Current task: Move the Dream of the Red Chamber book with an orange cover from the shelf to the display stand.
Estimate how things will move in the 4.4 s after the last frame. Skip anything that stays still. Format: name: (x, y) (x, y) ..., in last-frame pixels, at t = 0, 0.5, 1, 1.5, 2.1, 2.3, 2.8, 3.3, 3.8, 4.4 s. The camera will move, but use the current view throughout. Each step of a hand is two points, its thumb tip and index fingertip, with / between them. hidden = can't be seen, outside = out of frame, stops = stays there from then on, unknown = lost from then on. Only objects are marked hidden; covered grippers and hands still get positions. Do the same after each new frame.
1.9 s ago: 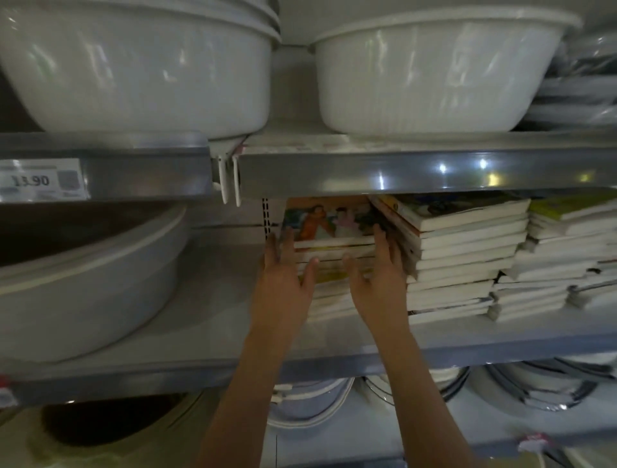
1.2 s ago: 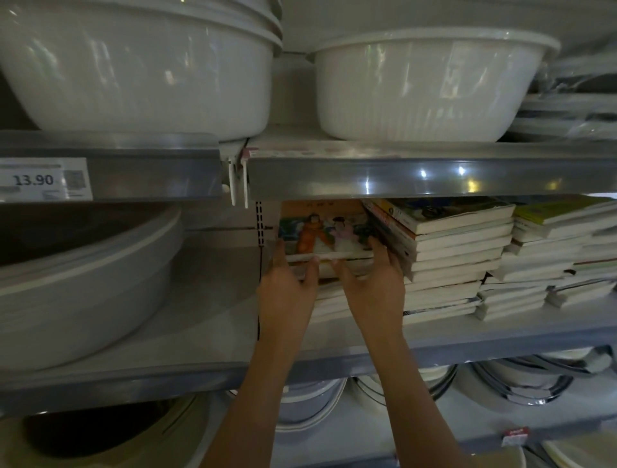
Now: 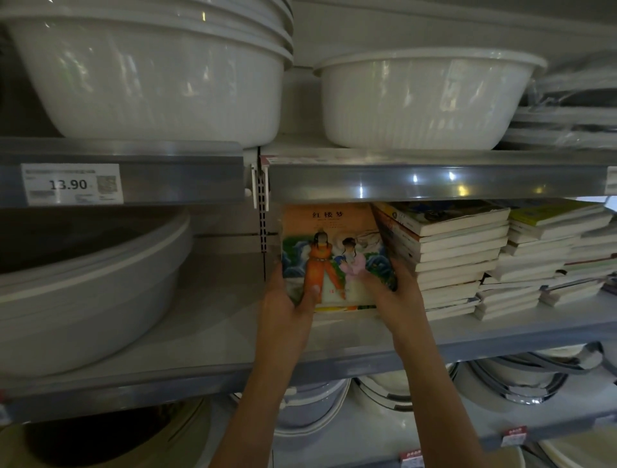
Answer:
orange Dream of the Red Chamber book bundle: (334, 258) (329, 273) (363, 321) outside hidden hidden hidden hidden outside outside
left hand: (316, 282)/(300, 259) (306, 312)/(279, 273) (327, 379)/(294, 319) outside unknown
right hand: (352, 274)/(368, 252) (352, 306)/(381, 271) (394, 379)/(435, 328) outside unknown

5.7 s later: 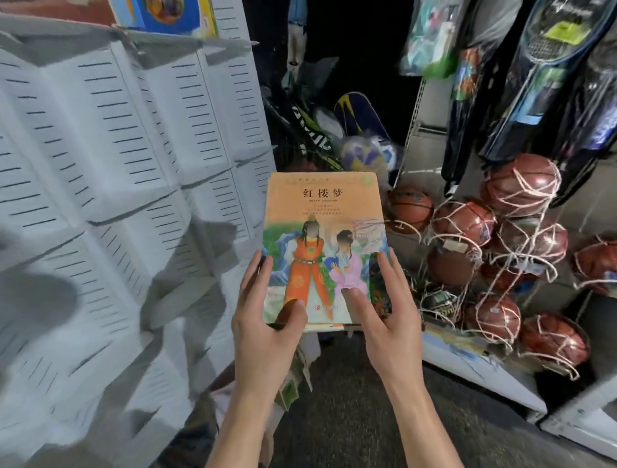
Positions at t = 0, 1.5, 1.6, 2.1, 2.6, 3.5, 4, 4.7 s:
orange Dream of the Red Chamber book bundle: (325, 249) (302, 36) (299, 23) outside outside outside outside outside
left hand: (296, 300)/(270, 253) (295, 63)/(277, 35) (293, 47)/(274, 20) (271, 3)/outside (244, 16)/outside outside (245, 3)/outside outside
right hand: (350, 289)/(377, 248) (318, 58)/(324, 41) (315, 45)/(322, 26) (285, 4)/outside (263, 13)/outside (265, 17)/outside (252, 17)/outside (254, 29)/(254, 6)

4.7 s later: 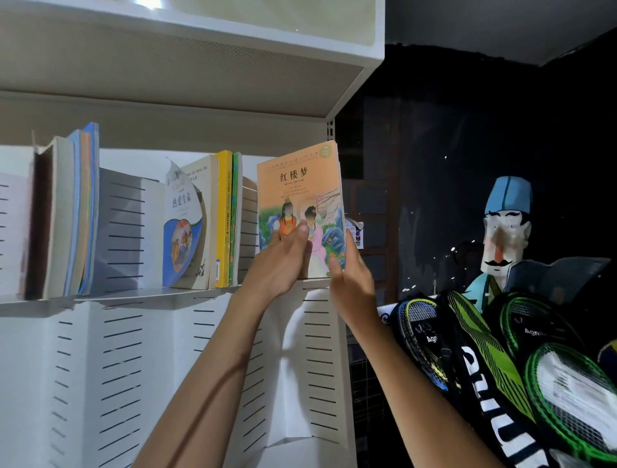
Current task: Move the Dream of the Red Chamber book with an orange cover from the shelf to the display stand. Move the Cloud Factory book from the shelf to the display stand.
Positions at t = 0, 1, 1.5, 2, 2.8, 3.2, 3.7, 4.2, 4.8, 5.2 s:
left hand: (303, 224)/(305, 215) (186, 458)/(189, 352) unknown
right hand: (333, 257)/(343, 227) (267, 431)/(279, 344) unknown

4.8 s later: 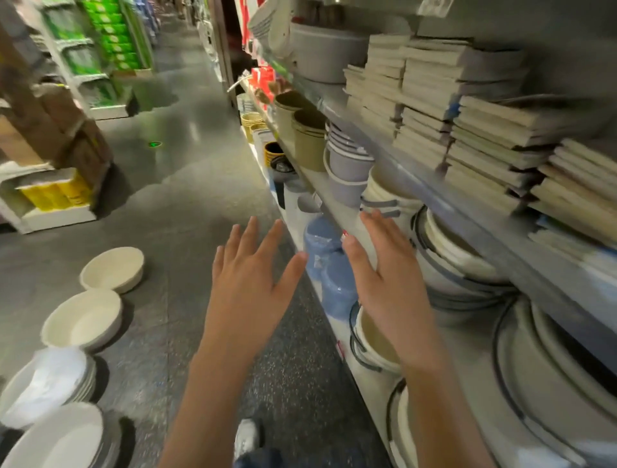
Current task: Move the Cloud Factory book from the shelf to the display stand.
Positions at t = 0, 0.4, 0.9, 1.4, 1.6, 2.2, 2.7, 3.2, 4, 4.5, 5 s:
Cloud Factory book bundle: (357, 73) (357, 73) (357, 73) (357, 73) (357, 73) (357, 73) (366, 56) (371, 62) (350, 55) (351, 65) (343, 72)
left hand: (301, 253)/(280, 215) (278, 130)/(278, 118) (299, 105)/(301, 101) (315, 72)/(315, 71) (315, 69)/(321, 67) (323, 59)/(337, 62) (353, 69)/(365, 58) (355, 84)/(366, 69) (347, 62)/(354, 60) (338, 72)/(347, 61) (329, 84)/(340, 65)
right hand: (351, 237)/(360, 211) (307, 132)/(329, 128) (317, 103)/(335, 102) (326, 73)/(340, 73) (330, 72)/(345, 71) (333, 70)/(354, 67) (353, 73)/(372, 68) (360, 80)/(372, 72) (338, 59)/(354, 55) (345, 81)/(362, 74) (331, 91)/(347, 79)

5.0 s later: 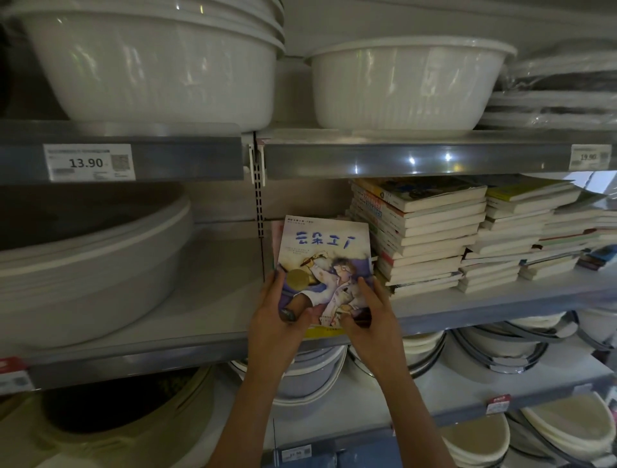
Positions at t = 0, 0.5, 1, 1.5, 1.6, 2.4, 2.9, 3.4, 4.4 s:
Cloud Factory book bundle: (324, 273) (326, 295) (405, 319) outside outside outside outside outside outside
left hand: (313, 307)/(279, 266) (309, 338)/(276, 292) (385, 384)/(341, 318) outside outside outside outside outside outside
right hand: (340, 315)/(356, 277) (346, 338)/(368, 300) (443, 382)/(465, 332) outside outside outside outside outside outside

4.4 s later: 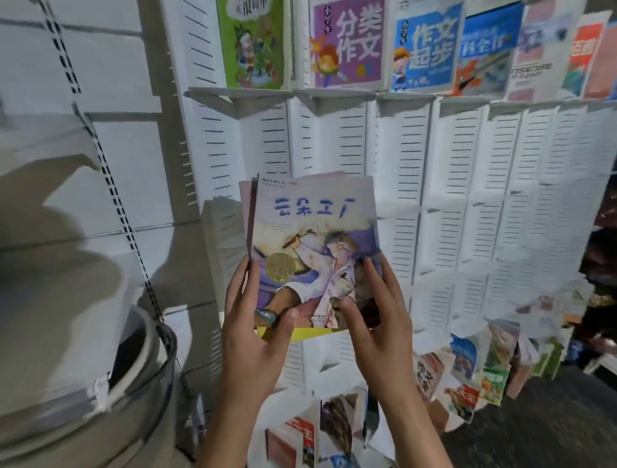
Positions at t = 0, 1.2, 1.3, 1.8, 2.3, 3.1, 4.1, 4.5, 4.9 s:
Cloud Factory book bundle: (313, 254) (285, 170) (284, 173) (278, 179) (276, 180) (276, 182) (260, 187) stops
left hand: (290, 306)/(256, 258) (269, 206)/(242, 169) (272, 207)/(244, 173) (265, 183)/(261, 167) (266, 182)/(260, 171) (271, 186)/(271, 177) (212, 304)/(182, 259) outside/(60, 434) unknown
right hand: (342, 296)/(365, 255) (302, 203)/(316, 175) (300, 206)/(314, 179) (292, 208)/(314, 176) (292, 193)/(312, 166) (295, 204)/(312, 176) (246, 291)/(264, 254) outside/(197, 398) unknown

